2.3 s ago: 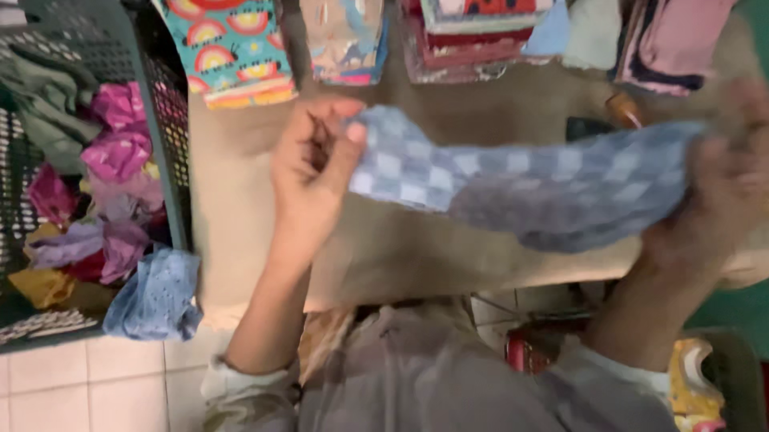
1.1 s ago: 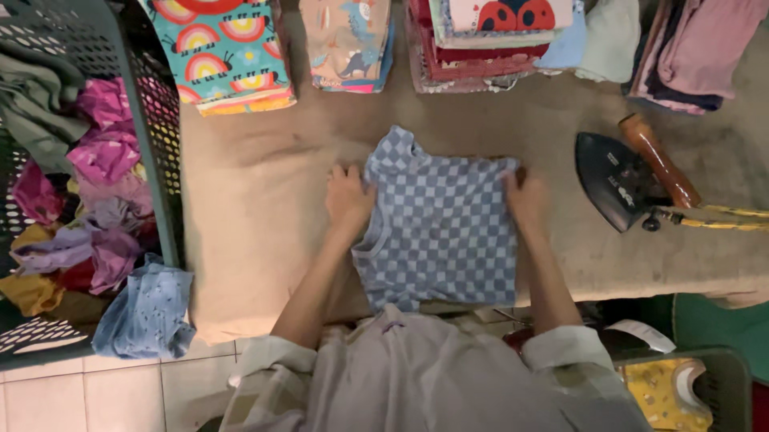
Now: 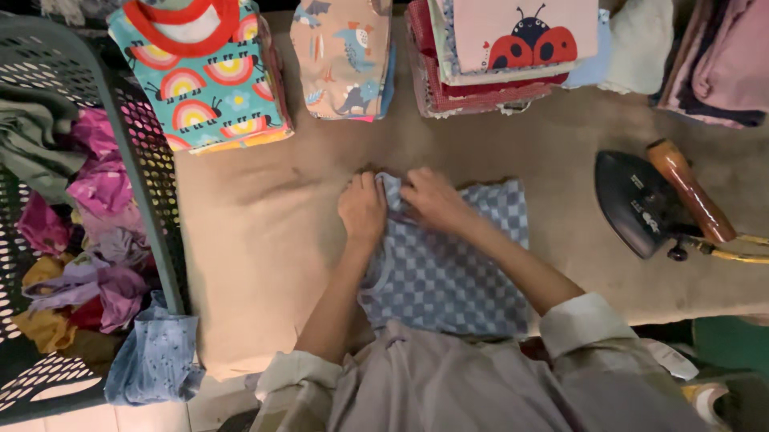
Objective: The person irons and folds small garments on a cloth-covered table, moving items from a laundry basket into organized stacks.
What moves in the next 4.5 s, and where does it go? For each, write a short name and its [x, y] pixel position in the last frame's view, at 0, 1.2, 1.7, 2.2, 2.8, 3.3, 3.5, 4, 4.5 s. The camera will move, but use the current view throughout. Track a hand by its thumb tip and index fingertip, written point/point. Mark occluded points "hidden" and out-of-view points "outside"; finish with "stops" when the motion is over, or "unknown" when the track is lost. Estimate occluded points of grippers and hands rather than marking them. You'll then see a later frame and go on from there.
blue checkered shirt: [447, 264] [450, 273] [455, 217] [444, 250] [455, 252] [450, 254] [444, 270] [449, 264] [425, 272]
left hand: [379, 180]/[371, 182] [365, 210]/[354, 193] [360, 272]/[343, 257] [374, 290]/[355, 286] [402, 258]/[382, 227] [386, 215]/[392, 205] [380, 274]/[391, 267] [409, 257]/[399, 226] [388, 251]/[418, 238]
right hand: [408, 210]/[407, 194] [554, 214]/[577, 195] [553, 279]/[555, 268] [520, 284]/[536, 285] [514, 247]/[532, 224] [520, 230]/[519, 215] [524, 266]/[523, 249] [519, 254]/[542, 237] [458, 268]/[469, 253]

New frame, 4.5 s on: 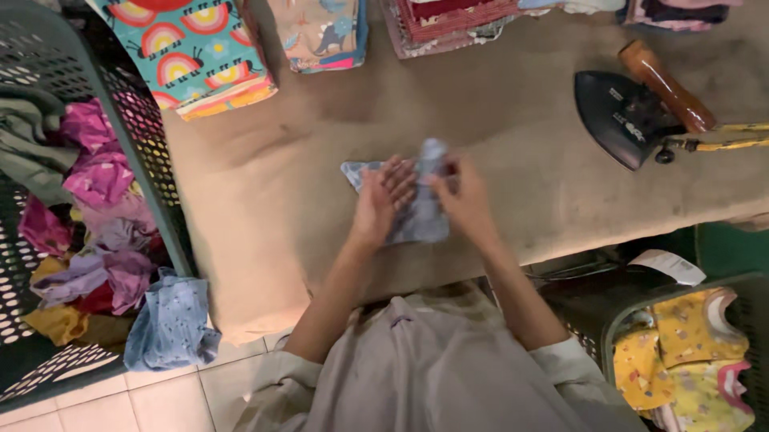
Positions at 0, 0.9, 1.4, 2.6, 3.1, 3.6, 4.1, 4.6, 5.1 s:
blue checkered shirt: [415, 202] [451, 155] [420, 186] [420, 186] [420, 186] [419, 182] [325, 147] [188, 40] [186, 32]
black iron with wooden handle: [633, 113] [633, 113] [633, 113] [408, 183] [563, 151] [601, 138] stops
left hand: [375, 174]/[402, 164] [414, 166]/[420, 138] [388, 198]/[381, 199] [286, 212]/[264, 202] [355, 203]/[350, 198] [384, 181]/[381, 185] [283, 156]/[274, 157] [139, 48]/[128, 47] [173, 19]/outside
right hand: [440, 176]/[449, 163] [484, 187]/[483, 168] [596, 148]/[613, 128] [434, 181]/[428, 170] [587, 153]/[600, 127] [505, 149]/[531, 140] [356, 127]/[369, 123] [220, 15]/outside outside

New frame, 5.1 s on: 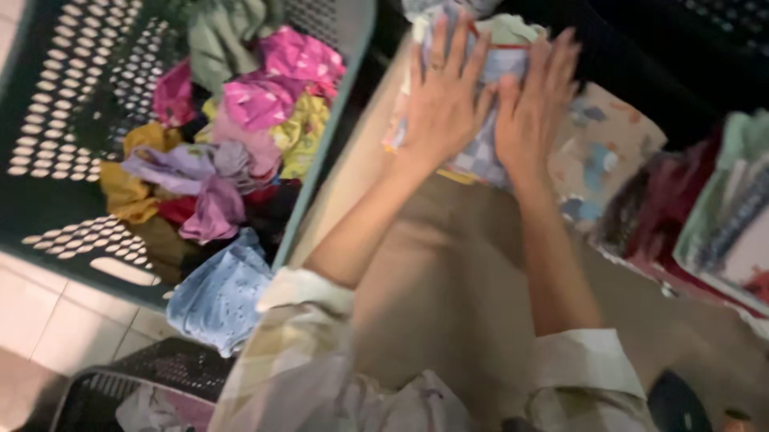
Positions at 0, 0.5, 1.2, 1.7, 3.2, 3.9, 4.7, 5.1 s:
black iron with wooden handle: [691, 408] hidden hidden outside outside stops
magenta shorts with white hearts: [276, 84] [276, 84] [233, 92] [427, 267] [660, 431] outside outside outside
yellow printed shirt with pink collar: [303, 134] [303, 134] [303, 134] [316, 188] [514, 384] stops
light pink garment with red trim: [250, 144] [250, 144] [250, 144] [335, 263] outside stops
yellow printed garment: hidden hidden hidden [281, 295] [470, 390] stops
left hand: [486, 86]/[476, 32] [299, 65]/[287, 49] [201, 117]/[188, 123] [412, 386]/[395, 365] [524, 394]/[532, 379] outside/[624, 431] outside outside
right hand: [513, 76]/[553, 40] [496, 222]/[506, 205] [417, 273]/[424, 255] [677, 400]/[709, 407] outside outside outside outside

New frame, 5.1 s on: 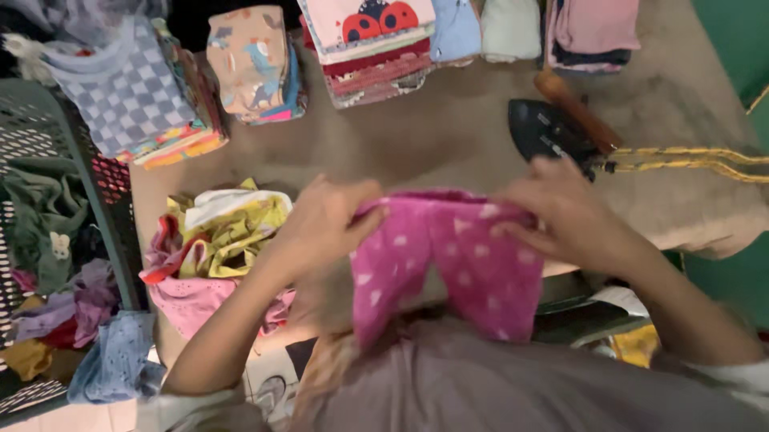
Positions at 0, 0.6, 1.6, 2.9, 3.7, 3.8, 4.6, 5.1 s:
black iron with wooden handle: [559, 130] [559, 130] [559, 130] [559, 130] [559, 130] [559, 130] [441, 183] [381, 187]
magenta shorts with white hearts: [442, 252] [433, 176] [365, 195] [381, 193] [394, 183] [377, 199] stops
left hand: [382, 220]/[372, 214] [359, 202]/[355, 194] [345, 255]/[337, 256] [346, 175]/[353, 185] [376, 176]/[364, 174] [369, 177]/[356, 174] [300, 216]/[291, 205] [289, 235]/[276, 224]
right hand: [504, 231]/[503, 215] [424, 265]/[416, 252] [421, 154]/[419, 146] [417, 206]/[413, 199] [401, 215]/[408, 178] [444, 193]/[450, 159] [468, 181]/[466, 155] [396, 183]/[391, 174]

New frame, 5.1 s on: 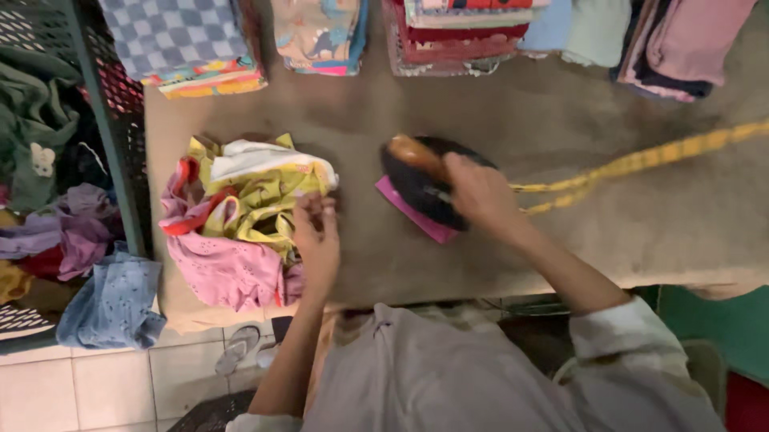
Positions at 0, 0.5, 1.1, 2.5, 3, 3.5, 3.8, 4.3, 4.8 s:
black iron with wooden handle: [435, 178] [564, 194] [605, 203] [605, 203] [605, 203] [605, 203] [605, 203] [605, 203] [639, 171]
magenta shorts with white hearts: [418, 214] [418, 214] [472, 194] [724, 20] [713, 34] stops
yellow printed shirt with pink collar: [267, 190] [267, 190] [267, 190] [267, 190] [267, 190] [267, 190] [282, 182] [462, 198] [481, 194]
light pink garment with red trim: [222, 264] [222, 264] [222, 264] [222, 264] [222, 264] [222, 264] [222, 264] [292, 200] [281, 206]
yellow printed garment: [250, 222] [250, 222] [250, 222] [250, 222] [250, 222] [250, 222] [250, 222] [250, 222] [344, 215]
left hand: [331, 211]/[319, 195] [410, 220]/[405, 214] [458, 215]/[463, 200] [499, 181]/[497, 176] [536, 203]/[523, 197] [574, 333]/[580, 318] [408, 243]/[404, 228] [322, 219]/[303, 195] [247, 206]/[240, 190]
right hand: [458, 179]/[456, 169] [589, 200]/[603, 181] [551, 213]/[553, 198] [753, 50]/[757, 34] outside outside [323, 177]/[323, 153] [609, 140]/[615, 136] [666, 147]/[685, 146]

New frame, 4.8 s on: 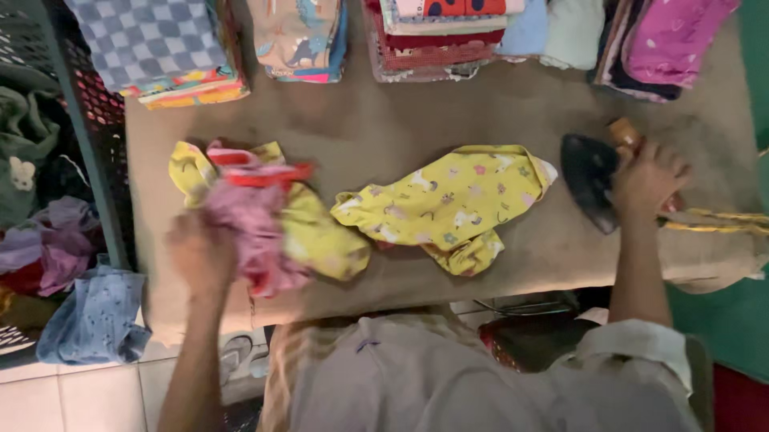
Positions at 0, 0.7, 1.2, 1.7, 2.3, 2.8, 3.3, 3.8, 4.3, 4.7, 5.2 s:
black iron with wooden handle: [603, 176] [636, 162] stops
yellow printed shirt with pink collar: [454, 202] [504, 185] [465, 160] [458, 181] [431, 169] [453, 189] [483, 314] [448, 179] [451, 182] [451, 179] [498, 197]
light pink garment with red trim: [252, 222] [191, 232] stops
yellow printed garment: [315, 230] [259, 232] stops
left hand: [214, 226]/[205, 210] [380, 174]/[377, 174] [479, 201]/[460, 180] [454, 198]/[444, 192] [335, 193]/[306, 174] [322, 231]/[306, 226] [218, 413]/[228, 366] [378, 197]/[359, 198] [403, 219]/[397, 205] [384, 231]/[360, 228] [365, 228]/[333, 199]
right hand: [627, 153]/[645, 152] [671, 134]/[663, 126] [563, 151]/[578, 157] [546, 144]/[543, 125] [533, 218]/[532, 203] [587, 213]/[598, 211] [691, 250]/[707, 240] [483, 215]/[501, 205] [517, 224]/[521, 221] [545, 210]/[542, 209] [687, 179]/[702, 166]

